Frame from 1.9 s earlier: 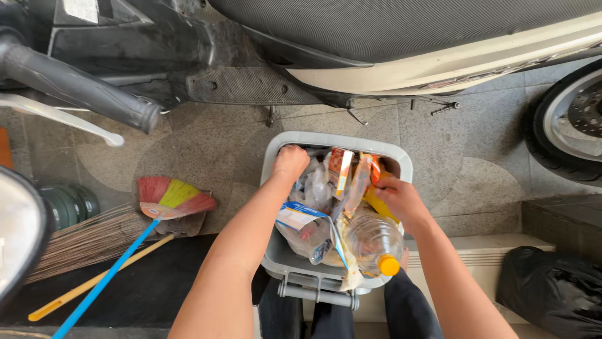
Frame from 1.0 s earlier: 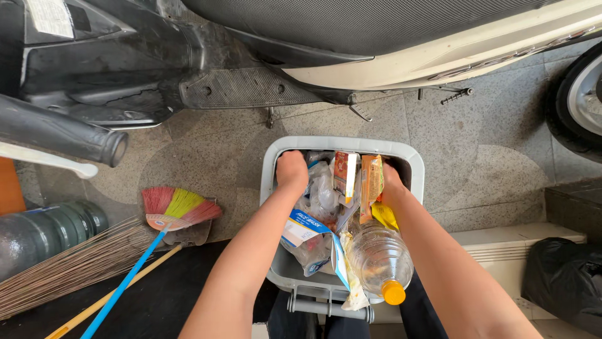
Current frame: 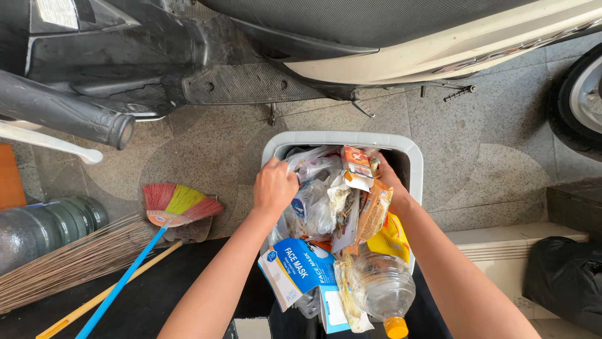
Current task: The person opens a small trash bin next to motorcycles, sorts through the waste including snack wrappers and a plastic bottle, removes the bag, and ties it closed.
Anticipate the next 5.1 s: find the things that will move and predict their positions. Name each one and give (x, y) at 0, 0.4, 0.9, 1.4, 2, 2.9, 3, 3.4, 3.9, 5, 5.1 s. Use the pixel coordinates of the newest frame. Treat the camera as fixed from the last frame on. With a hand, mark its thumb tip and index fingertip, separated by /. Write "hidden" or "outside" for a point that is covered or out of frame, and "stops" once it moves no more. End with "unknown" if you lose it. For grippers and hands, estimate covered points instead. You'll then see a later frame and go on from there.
clear plastic trash bag with waste: (339, 226) (344, 233) (342, 237) (337, 237) (326, 237) (317, 215) (318, 212) (323, 210) (330, 225) (319, 234) (319, 234)
blue and white face mask box: (301, 275) (303, 278) (302, 283) (302, 283) (294, 284) (301, 256) (303, 252) (304, 246) (319, 261) (325, 231) (325, 231)
crumpled clear plastic cup: (309, 303) (311, 306) (309, 307) hidden hidden (309, 284) (311, 282) (310, 274) hidden (354, 282) (347, 289)
left hand: (290, 172)/(286, 171) (322, 154)/(301, 140) (315, 148)/(319, 152) (299, 148)/(308, 156) (279, 164)/(285, 177) (276, 221)/(267, 218) (281, 215)/(274, 216) (275, 204)/(278, 206) (271, 237)/(281, 241) (363, 288)/(342, 278) (354, 292)/(334, 282)
right hand: (377, 156)/(359, 161) (365, 188)/(365, 159) (357, 190)/(345, 155) (344, 192)/(333, 174) (375, 185)/(382, 182) (387, 186)/(391, 179) (382, 196)/(395, 180) (400, 190)/(401, 193) (429, 196)/(431, 204) (408, 287)/(423, 278) (401, 301)/(421, 289)

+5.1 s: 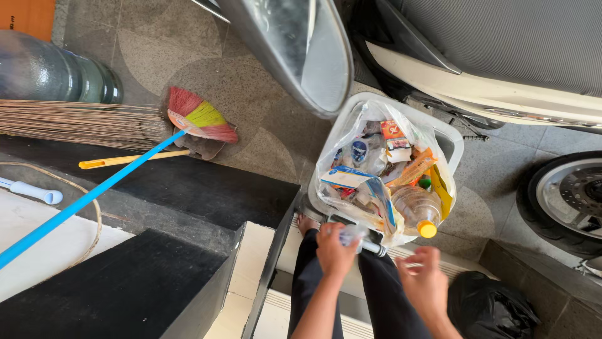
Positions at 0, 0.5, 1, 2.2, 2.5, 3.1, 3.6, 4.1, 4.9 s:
clear plastic trash bag with waste: (388, 169) (388, 169) (389, 165) (409, 162) (408, 169) (394, 174) (392, 175) (418, 207) (407, 151)
blue and white face mask box: (356, 185) (360, 152) (376, 147) (381, 145) (376, 146) (365, 156) (361, 155) (391, 160) (389, 136)
crumpled clear plastic cup: (352, 236) (353, 171) (364, 177) (375, 171) (370, 170) (355, 176) (345, 176) (359, 179) (382, 173)
left hand: (358, 240)/(345, 227) (369, 180)/(341, 177) (334, 173)/(335, 167) (341, 192)/(341, 189) (329, 189)/(331, 197) (342, 177)/(323, 172) (313, 167)/(314, 168) (320, 178)/(325, 175) (376, 139)/(367, 143)
right hand: (403, 254)/(421, 250) (381, 171)/(385, 167) (447, 172)/(471, 165) (470, 170)/(471, 177) (484, 188)/(487, 199) (450, 184)/(463, 186) (485, 199)/(483, 198) (540, 214)/(523, 224) (534, 162)/(529, 182)

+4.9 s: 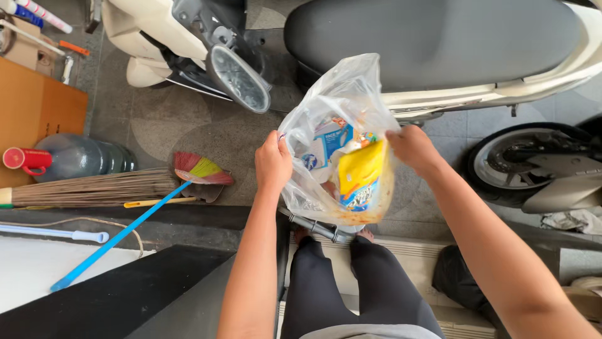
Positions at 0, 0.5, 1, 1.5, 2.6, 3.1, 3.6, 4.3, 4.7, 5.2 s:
clear plastic trash bag with waste: (339, 151) (348, 183) (332, 174) (332, 174) (332, 174) (332, 174) (332, 174) (332, 174) (350, 201) (365, 185)
small black garbage bag: (461, 278) (461, 278) (461, 278) (461, 278) (461, 278) (461, 278) (454, 273) (473, 211) (362, 177) (331, 192)
blue and white face mask box: (331, 145) (336, 168) (334, 163) (334, 163) (334, 163) (334, 163) (334, 163) (334, 163) (338, 160) (344, 156)
crumpled clear plastic cup: (309, 161) (315, 182) hidden hidden hidden hidden hidden hidden hidden hidden
small orange scrap: hidden hidden (391, 206) (391, 206) (391, 206) (394, 215) (406, 243) hidden hidden hidden
small white scrap: hidden hidden hidden (510, 241) (361, 241) (372, 246) (386, 251) hidden hidden hidden
left hand: (285, 138)/(284, 142) (299, 189)/(292, 189) (352, 217)/(359, 212) (485, 263)/(488, 242) (362, 241)/(354, 233) (378, 217)/(375, 214) (391, 248)/(388, 249) (337, 203)/(324, 194) (286, 180)/(276, 166) (282, 162)/(286, 165)
right hand: (391, 136)/(398, 148) (411, 185)/(406, 189) (425, 231)/(422, 233) (441, 266)/(438, 265) (427, 281)/(427, 280) (443, 265)/(444, 266) (468, 275)/(469, 279) (525, 226)/(534, 217) (399, 176)/(398, 171) (312, 212)/(325, 203)

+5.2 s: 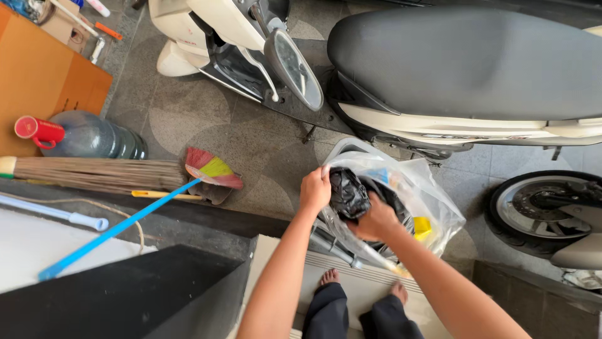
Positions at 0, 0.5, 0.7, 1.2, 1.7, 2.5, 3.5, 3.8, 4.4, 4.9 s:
clear plastic trash bag with waste: (400, 207) (407, 217) (404, 217) (379, 216) (378, 225) (587, 125) (568, 241) (484, 246) (476, 213) (479, 223)
small black garbage bag: (369, 207) (359, 229) (364, 221) (363, 214) (365, 230) (545, 94) (590, 226) (516, 242) (511, 218) (506, 231)
blue and white face mask box: (378, 175) hidden hidden hidden hidden hidden hidden hidden (554, 223) (547, 228)
left hand: (328, 168)/(329, 172) (328, 185)/(329, 185) (338, 199)/(323, 186) (317, 214)/(310, 211) (339, 213)/(335, 226) outside/(572, 19) (595, 200)/(571, 209) (497, 219)/(489, 231) (522, 207)/(522, 216) (523, 224)/(523, 235)
right hand: (350, 225)/(362, 217) (331, 198)/(332, 188) (355, 203)/(352, 192) (442, 197)/(446, 185) (445, 229)/(445, 228) outside outside outside (559, 293)/(557, 288) (553, 299)/(552, 298)

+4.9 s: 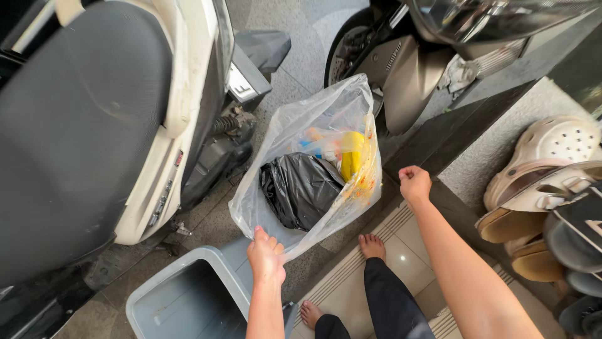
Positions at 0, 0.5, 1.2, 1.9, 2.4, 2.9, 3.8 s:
clear plastic trash bag with waste: (310, 169) (303, 166) (301, 171) (392, 125) (407, 113) stops
small black garbage bag: (299, 190) (294, 187) (295, 187) (359, 115) (331, 115) stops
blue and white face mask box: (315, 146) (305, 139) (302, 146) hidden hidden hidden hidden
left hand: (257, 227)/(264, 242) (246, 233)/(253, 249) (253, 231)/(259, 245) (318, 91)/(323, 101) (321, 158)/(312, 135) (349, 173)/(330, 153) (337, 137)/(317, 151)
right hand: (403, 172)/(402, 172) (396, 170)/(395, 170) (350, 120)/(379, 83) (457, 161)/(457, 165) (338, 240)/(346, 239) (325, 219)/(321, 208) (385, 142)/(379, 128)

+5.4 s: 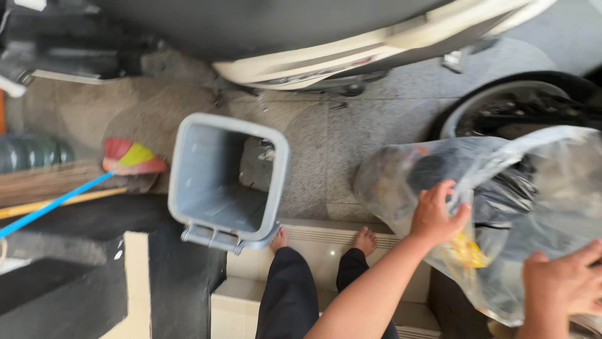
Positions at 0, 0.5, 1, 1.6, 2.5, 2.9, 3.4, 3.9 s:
gray plastic trash bin: (230, 179) (230, 179) (256, 170) (246, 159) (250, 165) (242, 187) (134, 308) outside
crumpled silver wrapper: (266, 151) (266, 151) (273, 151) (284, 177) (271, 179) hidden hidden hidden
left hand: (467, 206)/(453, 183) (236, 201)/(231, 192) (202, 173)/(195, 156) (198, 179)/(194, 160) (199, 179)/(193, 162) (187, 204)/(188, 177) outside outside
right hand: (531, 255)/(563, 250) (306, 190)/(306, 184) (275, 168)/(275, 163) (287, 162)/(298, 153) (257, 189)/(256, 184) (273, 198)/(274, 187) (208, 164)/(220, 151) (220, 200)/(239, 187)

